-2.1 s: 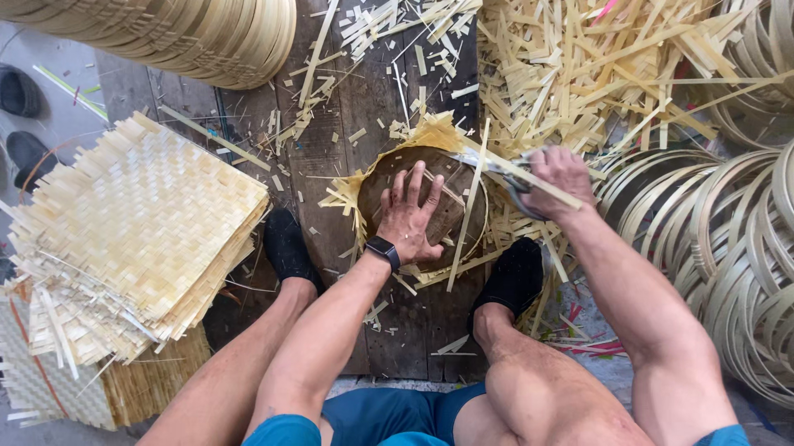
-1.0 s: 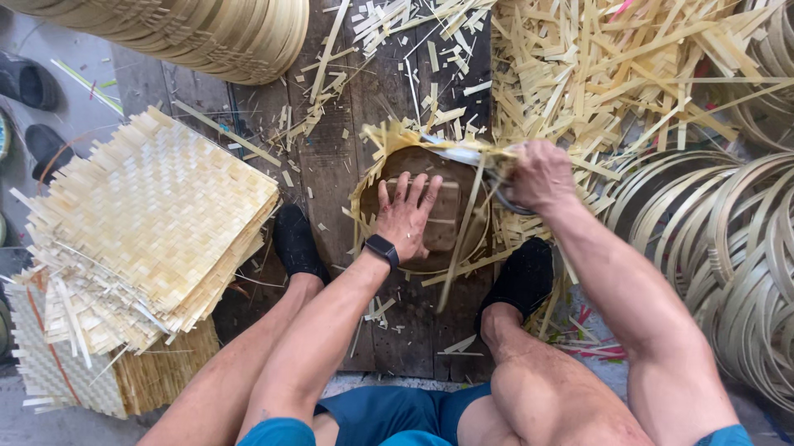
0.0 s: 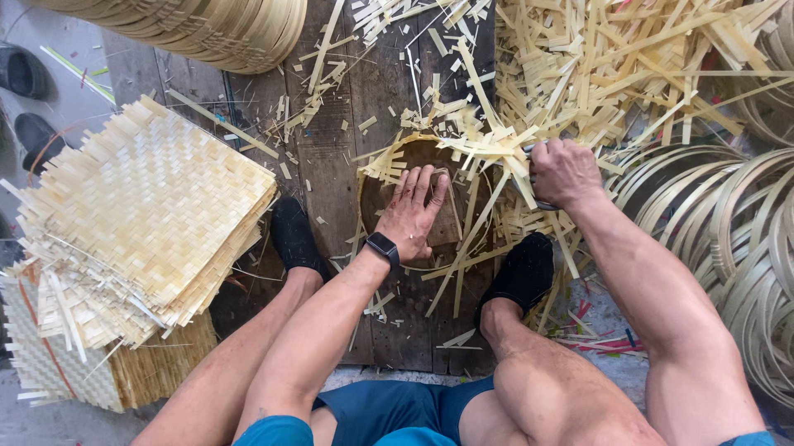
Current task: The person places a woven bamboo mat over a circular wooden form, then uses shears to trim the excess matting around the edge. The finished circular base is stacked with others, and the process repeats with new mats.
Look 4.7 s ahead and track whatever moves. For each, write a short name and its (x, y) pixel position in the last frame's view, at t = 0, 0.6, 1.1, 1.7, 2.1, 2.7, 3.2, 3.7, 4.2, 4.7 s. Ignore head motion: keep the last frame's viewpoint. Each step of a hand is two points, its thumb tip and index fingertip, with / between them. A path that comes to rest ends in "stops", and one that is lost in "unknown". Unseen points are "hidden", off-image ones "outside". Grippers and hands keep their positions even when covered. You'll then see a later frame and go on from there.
metal shears: (521, 167) (504, 167) (495, 159) (489, 172) (486, 169) (570, 148) (580, 134) stops
round woven bamboo tray: (407, 142) (406, 151) (419, 143) (416, 149) (417, 147) (423, 148) (435, 213) stops
clump of mat trimmings: (496, 146) (500, 147) (505, 143) (500, 149) (499, 147) (577, 88) hidden hidden hidden hidden
long bamboo strip: (468, 243) (468, 243) (468, 243) (468, 243) (468, 243) (468, 243) (468, 243) (468, 243) (545, 182) (597, 83)
left hand: (430, 253)/(443, 174) (457, 228)/(387, 177) (439, 250)/(417, 172) (419, 263)/(443, 185) (458, 241)/(424, 167) (446, 241)/(430, 172) (448, 151)/(440, 145) (463, 147)/(457, 142) (387, 178)/(382, 173) (371, 214)/(366, 221)
right hand: (542, 158)/(548, 158) (542, 162)/(544, 151) (528, 166)/(544, 153) (531, 167)/(529, 163) (527, 167)/(527, 150) (548, 158)/(584, 146) (496, 195)/(500, 190) (500, 202)/(506, 199) (588, 158)/(576, 169) (493, 224)/(496, 222)

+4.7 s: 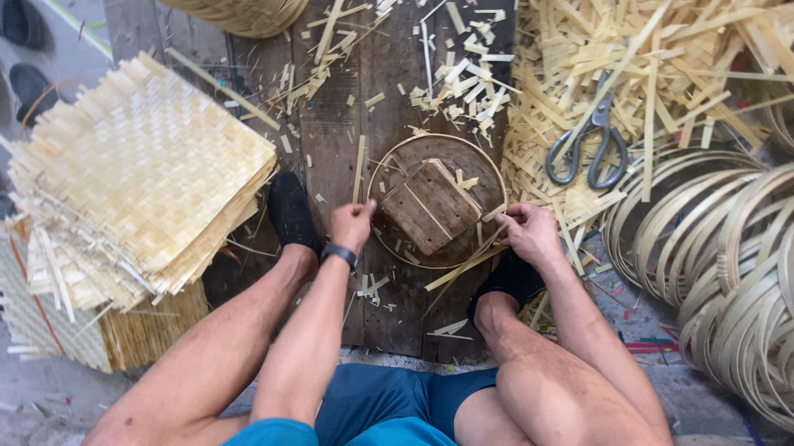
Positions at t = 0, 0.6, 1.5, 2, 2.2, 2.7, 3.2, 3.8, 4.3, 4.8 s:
round wooden form: (435, 202) (449, 162) (441, 148) (501, 162) (522, 165) (518, 223) (270, 428) stops
round woven bamboo tray: (435, 202) (450, 162) (412, 132) (470, 118) (479, 116) (345, 119) (405, 153) (427, 151) (455, 96) outside
left hand: (374, 198)/(368, 205) (403, 215)/(404, 210) (407, 200)/(390, 197) (430, 172)/(424, 137) (432, 168)/(429, 131) (247, 106)/(270, 135) (323, 108)/(341, 113) (502, 200)/(498, 167) (391, 162)/(403, 152) outside
right hand: (499, 216)/(503, 214) (511, 194)/(512, 196) (431, 193)/(507, 106) (475, 163)/(473, 147) (484, 167)/(476, 152) (548, 202)/(493, 180) (516, 211)/(503, 213) (510, 218)/(511, 221) (508, 214)/(512, 216) (513, 214)/(515, 214)

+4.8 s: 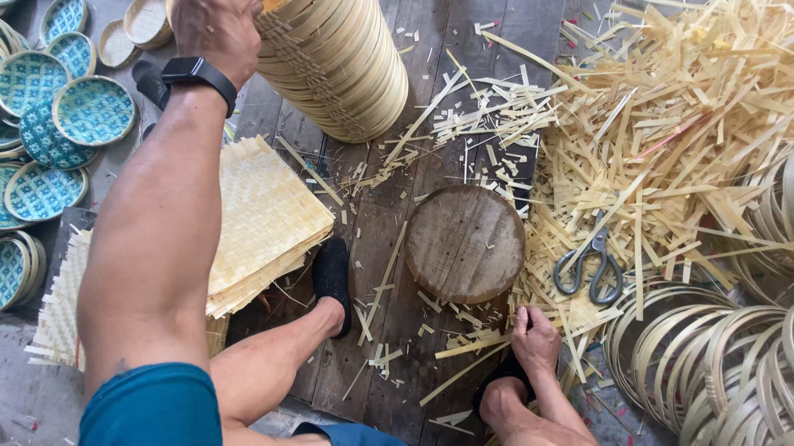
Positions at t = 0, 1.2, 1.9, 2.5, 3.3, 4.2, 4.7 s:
square woven bamboo mat: (254, 211) (232, 201) (237, 182) (464, 233) (473, 220) (499, 237) (499, 237)
left hand: (245, 8)/(257, 8) (287, 256)/(262, 220) (264, 189)/(273, 182) (445, 308)/(459, 280) (412, 227)/(406, 224) (404, 204)/(384, 190) (411, 203)/(398, 191)
right hand: (520, 308)/(521, 310) (522, 305)/(522, 306) (522, 304)/(523, 305) (526, 261)/(531, 257) (592, 267)/(608, 256) outside outside

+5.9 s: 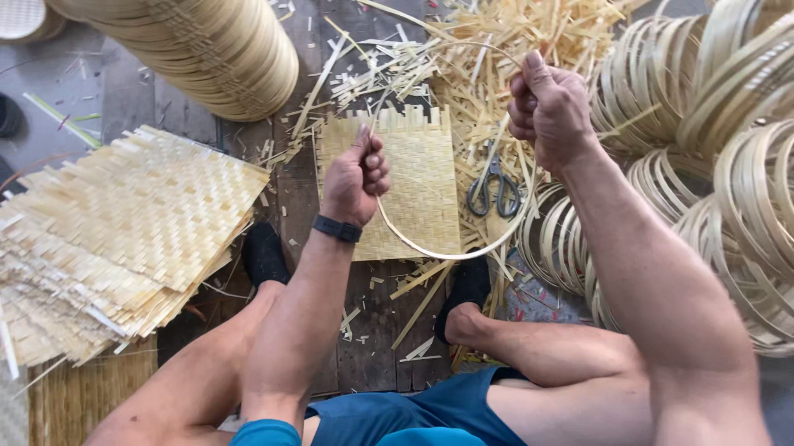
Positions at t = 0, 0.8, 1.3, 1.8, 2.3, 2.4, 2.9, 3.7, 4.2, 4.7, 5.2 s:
thin bamboo hoop: (453, 149) (410, 149) (427, 211) (426, 210) (442, 240) (441, 254) (456, 285) (410, 201) (409, 216) (388, 180) (374, 156)
left hand: (358, 122)/(374, 141) (331, 181)/(350, 171) (324, 179)/(348, 178) (327, 185)/(333, 207) (364, 197)/(378, 220) (368, 188)/(390, 217) (369, 166)/(385, 222) (322, 144)/(332, 167) (328, 157)/(325, 183) (295, 148)/(304, 175) (274, 154)/(300, 161)
right hand: (534, 48)/(524, 93) (510, 124)/(465, 113) (474, 129)/(456, 153) (481, 129)/(494, 158) (395, 200)/(398, 174) (389, 203)/(401, 186) (391, 216)/(394, 213) (487, 123)/(493, 155) (467, 143)/(457, 142) (484, 129)/(457, 139) (471, 137)/(460, 120)

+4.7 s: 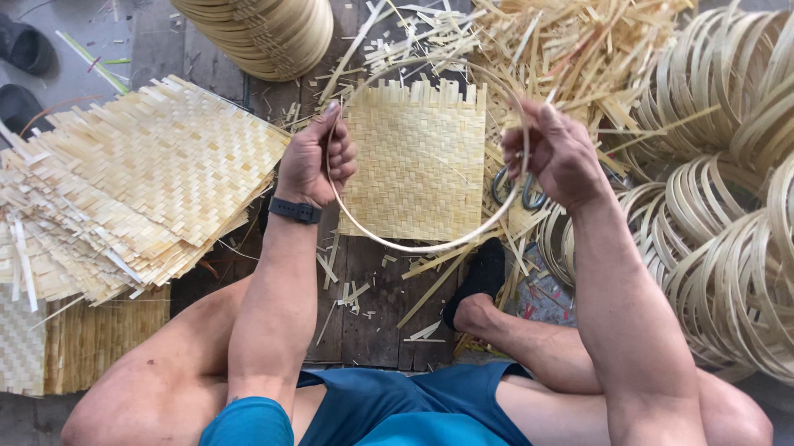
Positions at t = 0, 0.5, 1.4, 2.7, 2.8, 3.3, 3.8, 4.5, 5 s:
thin bamboo hoop: (427, 155) (414, 128) (411, 158) (404, 160) (403, 161) (403, 153) (414, 150) (403, 152) (404, 156)
left hand: (337, 108)/(342, 138) (313, 112)/(337, 124) (349, 159)/(346, 150) (343, 160)/(341, 156) (342, 159)/(341, 155) (357, 138)/(352, 126) (410, 101)/(409, 105) (403, 113)/(392, 124) (402, 109)/(393, 116)
right hand: (538, 115)/(505, 123) (518, 124)/(508, 104) (471, 163)/(476, 154) (464, 168)/(469, 162) (464, 168)/(469, 162) (420, 192)/(430, 144) (396, 218)/(386, 175) (425, 106)/(425, 106) (441, 115)/(435, 124)

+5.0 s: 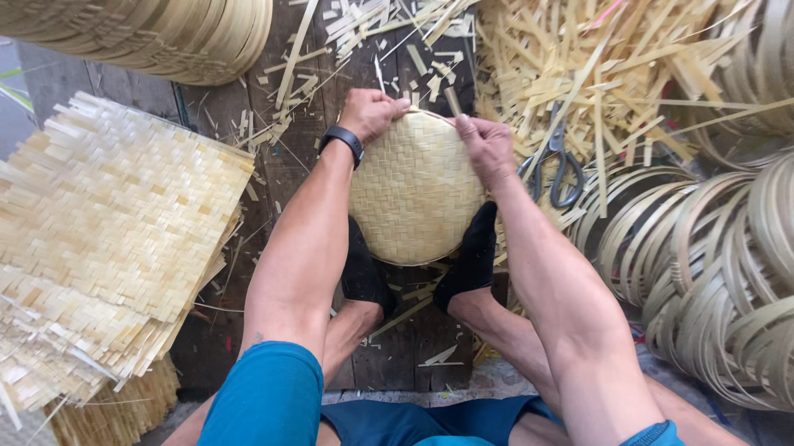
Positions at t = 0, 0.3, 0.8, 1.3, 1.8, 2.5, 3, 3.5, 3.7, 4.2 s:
round wooden form: hidden hidden hidden hidden hidden hidden hidden (424, 201) (425, 203) (436, 191)
square woven bamboo mat: (413, 186) (416, 192) (419, 196) (411, 204) (417, 217) (417, 217) (412, 170) (428, 130) (428, 136) (431, 114)
thin bamboo hoop: (413, 186) (416, 192) (422, 196) (414, 203) (418, 219) (418, 219) (412, 171) (424, 201) (425, 203) (436, 191)
left hand: (407, 102)/(396, 112) (408, 104)/(383, 98) (378, 104)/(360, 90) (338, 164)/(338, 179) (313, 182)/(320, 191) (341, 205)/(340, 208) (305, 168)/(321, 160) (322, 176)/(341, 179) (322, 176)/(329, 174) (292, 169)/(287, 154)
right hand: (461, 114)/(454, 121) (449, 93)/(439, 122) (377, 102)/(382, 102) (342, 149)/(377, 141) (434, 132)/(448, 122) (533, 269)/(542, 253) (508, 170)/(499, 179) (470, 194)/(505, 159) (391, 232)/(455, 159) (406, 232)/(450, 155)

